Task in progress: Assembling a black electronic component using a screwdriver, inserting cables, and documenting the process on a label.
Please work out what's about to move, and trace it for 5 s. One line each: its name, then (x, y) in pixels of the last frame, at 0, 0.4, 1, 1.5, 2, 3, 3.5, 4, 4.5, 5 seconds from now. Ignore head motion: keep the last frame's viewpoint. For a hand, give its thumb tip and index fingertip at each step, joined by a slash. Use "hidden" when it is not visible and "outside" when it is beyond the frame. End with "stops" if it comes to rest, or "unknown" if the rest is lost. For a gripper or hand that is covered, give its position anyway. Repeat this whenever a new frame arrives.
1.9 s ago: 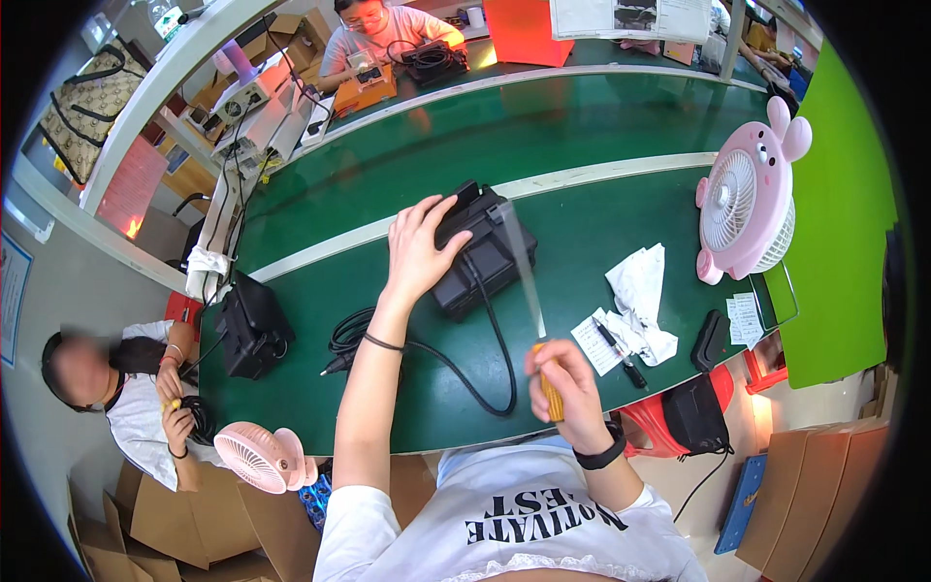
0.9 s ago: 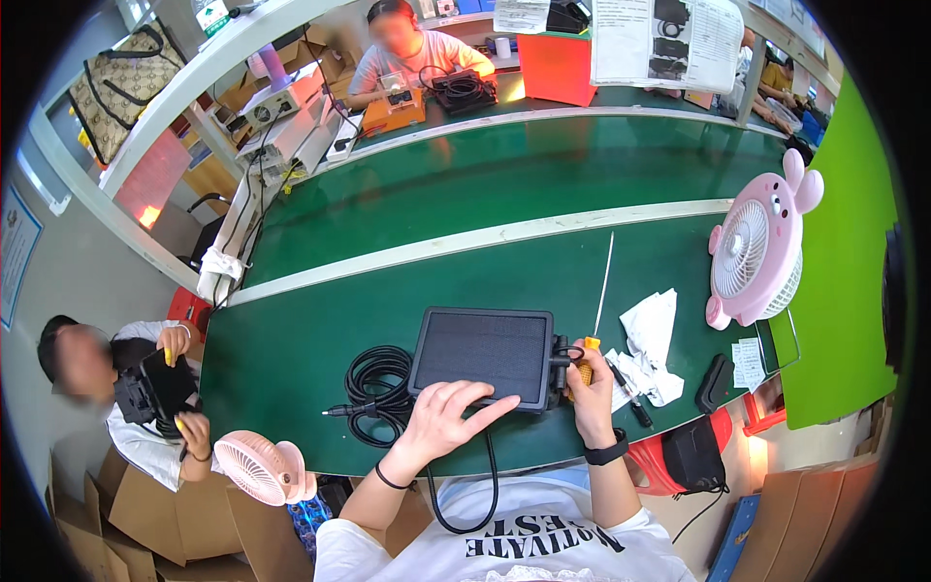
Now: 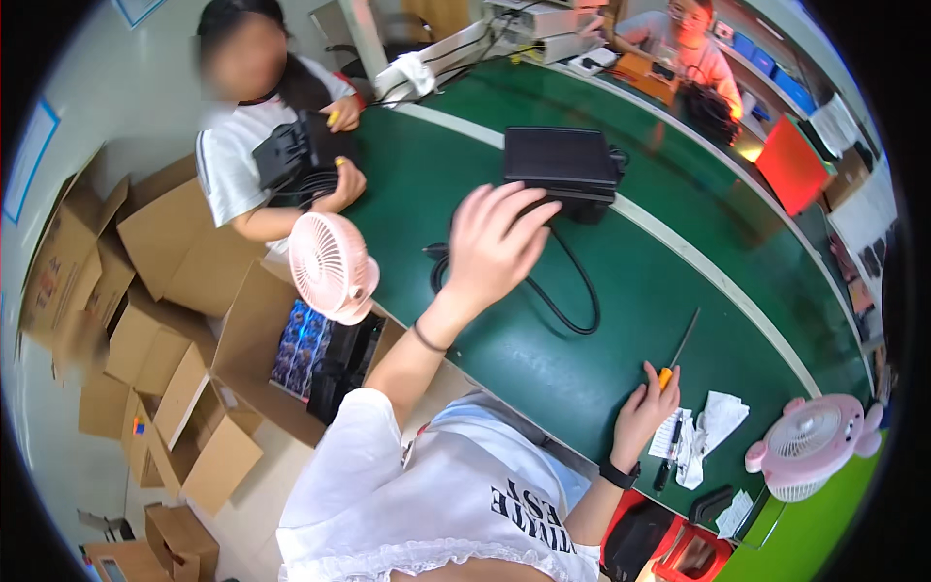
black pen: (669, 453) (669, 453) (669, 453) (669, 453) (669, 453) (669, 453) (669, 453) (669, 453) (675, 439) (656, 437)
left hand: (528, 229)/(543, 206) (332, 267)/(307, 238) (377, 228)/(362, 203) (492, 299)/(501, 286) (499, 332)/(512, 321) (494, 339)/(505, 327) (495, 338)/(508, 330) (496, 338)/(508, 330) (500, 348)/(512, 339) (625, 459)/(647, 461)
right hand: (644, 390)/(650, 366) (639, 386)/(640, 367) (626, 379)/(628, 359) (620, 404)/(619, 393) (608, 426)/(613, 416) (590, 409)/(597, 402) (612, 423)/(618, 416) (659, 459)/(664, 456) (658, 441)/(669, 438) (661, 452)/(672, 437)

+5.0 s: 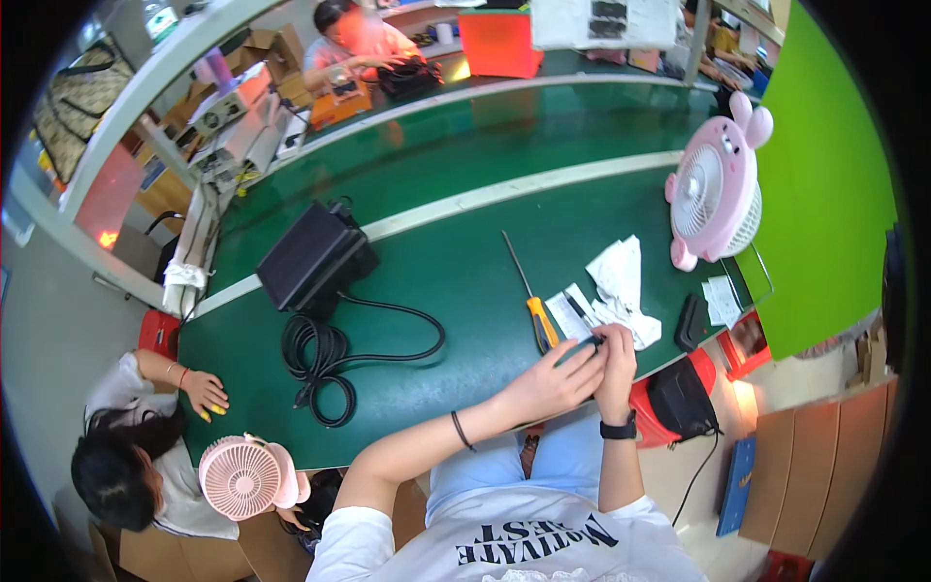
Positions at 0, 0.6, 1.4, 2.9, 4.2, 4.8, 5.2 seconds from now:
black pen: (579, 349) (603, 299) (619, 270) (633, 317) (630, 308) (617, 327) (609, 331)
crumpled white cloth: (623, 291) (624, 279) (644, 232) stops
left hand: (580, 384)/(598, 367) (572, 378)/(577, 351) (572, 377)/(573, 340) (587, 367)/(585, 341) stops
right hand: (606, 346)/(600, 329) (606, 320)/(611, 293) (607, 294)/(620, 256) (598, 288)/(606, 297) (591, 294)/(604, 309) (589, 312)/(604, 300) (595, 305)/(607, 305)

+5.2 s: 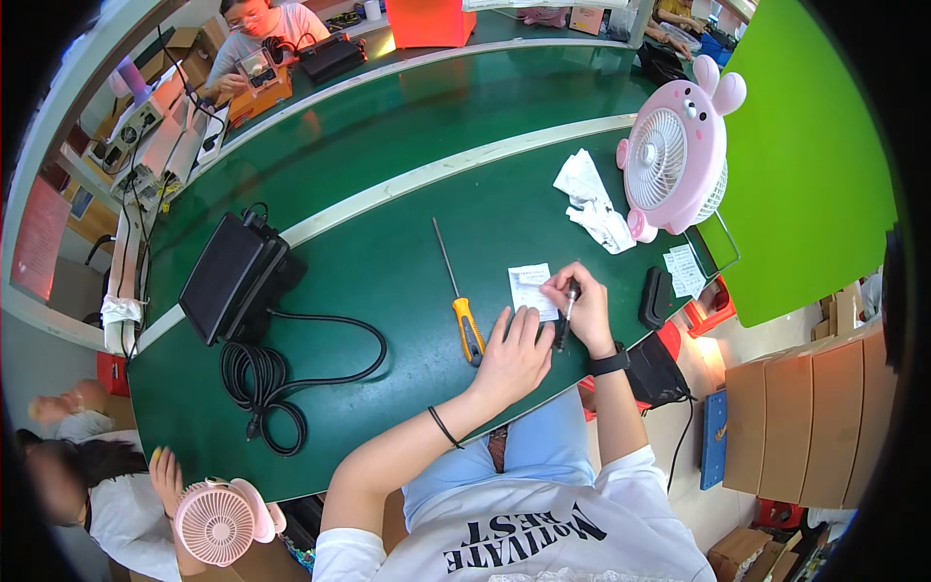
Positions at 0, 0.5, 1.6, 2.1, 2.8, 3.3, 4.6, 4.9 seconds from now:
black pen: (566, 316) (563, 313) (527, 458) (464, 504) (436, 533) (462, 534) (469, 520) (507, 477)
small white paper label: (532, 291) (539, 294) (534, 313) stops
left hand: (546, 352)/(543, 323) (545, 351)/(542, 310) (432, 466)/(442, 445) (435, 471)/(416, 442) (406, 490)/(416, 481) (379, 484)/(401, 482) (404, 481)/(410, 463) (431, 474)/(429, 449)
right hand: (546, 286)/(560, 285) (561, 276)/(574, 282) (490, 432)/(517, 439) (444, 510)/(452, 497) (433, 522)/(430, 521) (458, 523)/(465, 525) (456, 510)/(461, 512) (488, 457)/(499, 460)

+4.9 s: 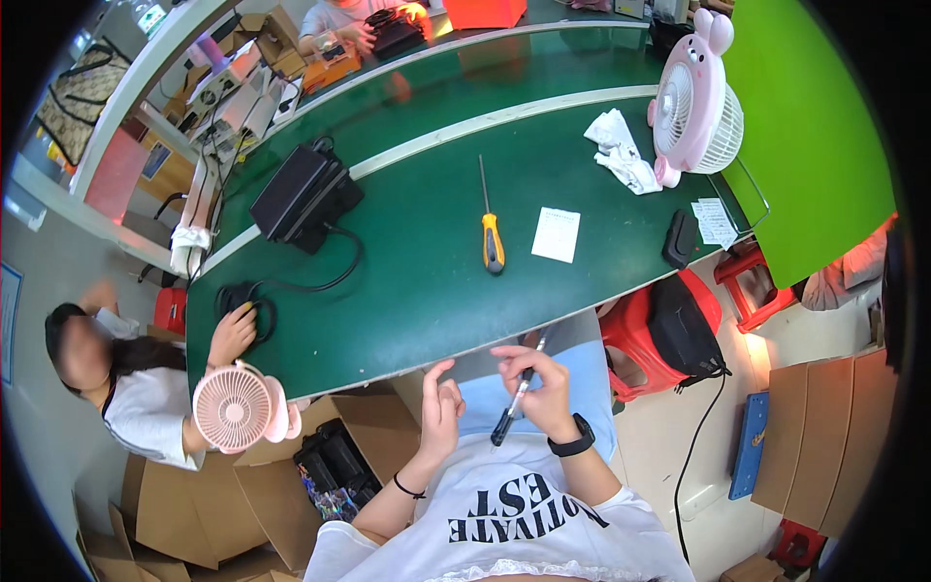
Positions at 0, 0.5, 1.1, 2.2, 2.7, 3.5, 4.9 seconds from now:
black pen: (518, 393) (624, 297) (593, 276) (577, 280) (576, 284) (576, 284) outside
left hand: (447, 386)/(449, 360) (536, 297)/(543, 290) (503, 181)/(506, 132) outside outside outside outside
right hand: (502, 369)/(511, 372) (612, 254)/(615, 245) (591, 240)/(590, 241) (574, 244)/(576, 244) (574, 248)/(577, 246) (575, 248)/(577, 246) outside

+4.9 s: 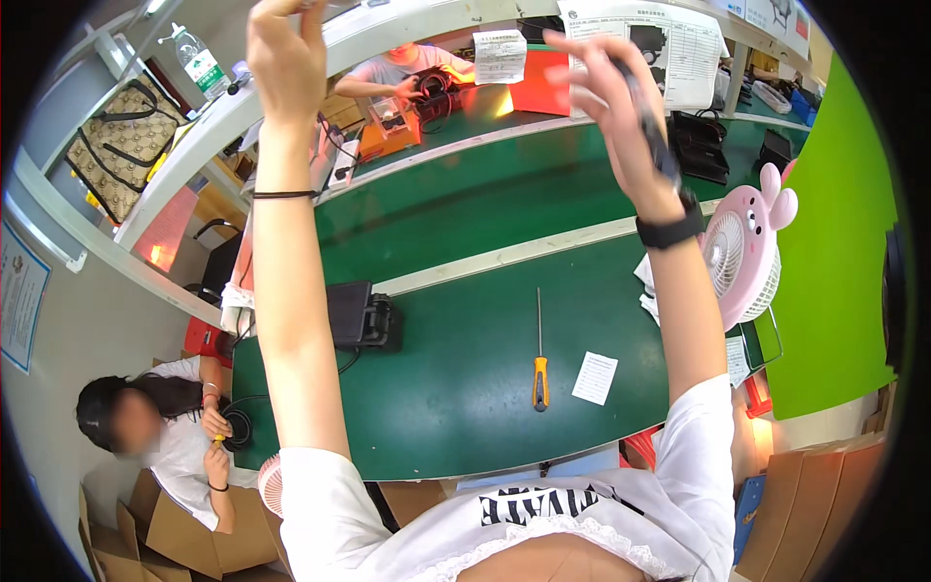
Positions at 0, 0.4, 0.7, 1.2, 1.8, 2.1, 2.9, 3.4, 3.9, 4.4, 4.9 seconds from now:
black pen: (650, 128) (629, 61) (616, 96) (604, 83) (586, 140) (582, 167) (608, 205) (666, 288) (618, 415) (606, 413) (617, 416)
roll of clear tape: (313, 6) (481, 33) (500, 32) (498, 26) (501, 46) (504, 65) outside (279, 39) (279, 39) hidden hidden
black solar-panel box with cable and red wire: (436, 92) (436, 92) (436, 92) (436, 92) (436, 92) (436, 92) (436, 92) (436, 92) (436, 92) (436, 92) (454, 208)
left hand: (316, 5)/outside (436, 52)/(421, 41) (447, 46)/(443, 21) (471, 62)/(498, 40) (496, 59)/(475, 19) (500, 100)/(502, 80) (290, 16)/outside (292, 83)/(278, 58) (536, 339)/(541, 331) (471, 251)/(460, 226) (447, 241)/(436, 237)
right hand: (594, 58)/(575, 57) (561, 28)/(541, 34) (555, 43)/(538, 60) (528, 70)/(550, 52) (496, 72)/(553, 86) (503, 109)/(559, 115) (582, 118)/(616, 142) (642, 192)/(663, 214) (615, 369)/(628, 376) (625, 379)/(627, 368) (618, 377)/(623, 370)

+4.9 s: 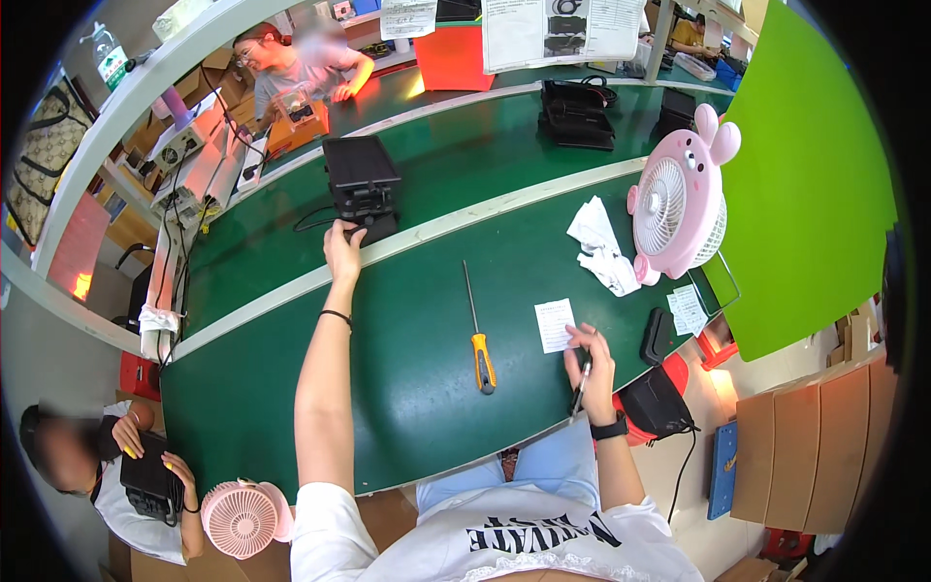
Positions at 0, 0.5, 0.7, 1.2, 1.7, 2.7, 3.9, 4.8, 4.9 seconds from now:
black pen: (580, 388) (566, 324) stops
black solar-panel box with cable and red wire: (362, 185) (349, 255) (358, 291) (404, 337) (430, 354) (427, 341) stops
left hand: (361, 230)/(350, 228) (360, 308)/(347, 305) (387, 356)/(375, 346) (484, 470)/(494, 445) (396, 373)/(371, 328) (302, 429)/(298, 394) (445, 392)/(441, 358) (430, 375)/(424, 364) (435, 379)/(420, 376)
right hand: (570, 349)/(574, 341) (574, 312)/(564, 290) (545, 363)/(548, 343) (493, 375)/(493, 357) (492, 369)/(485, 360) (496, 373)/(489, 366) (494, 371)/(488, 367) (465, 291)/(464, 269) (452, 282)/(453, 255)

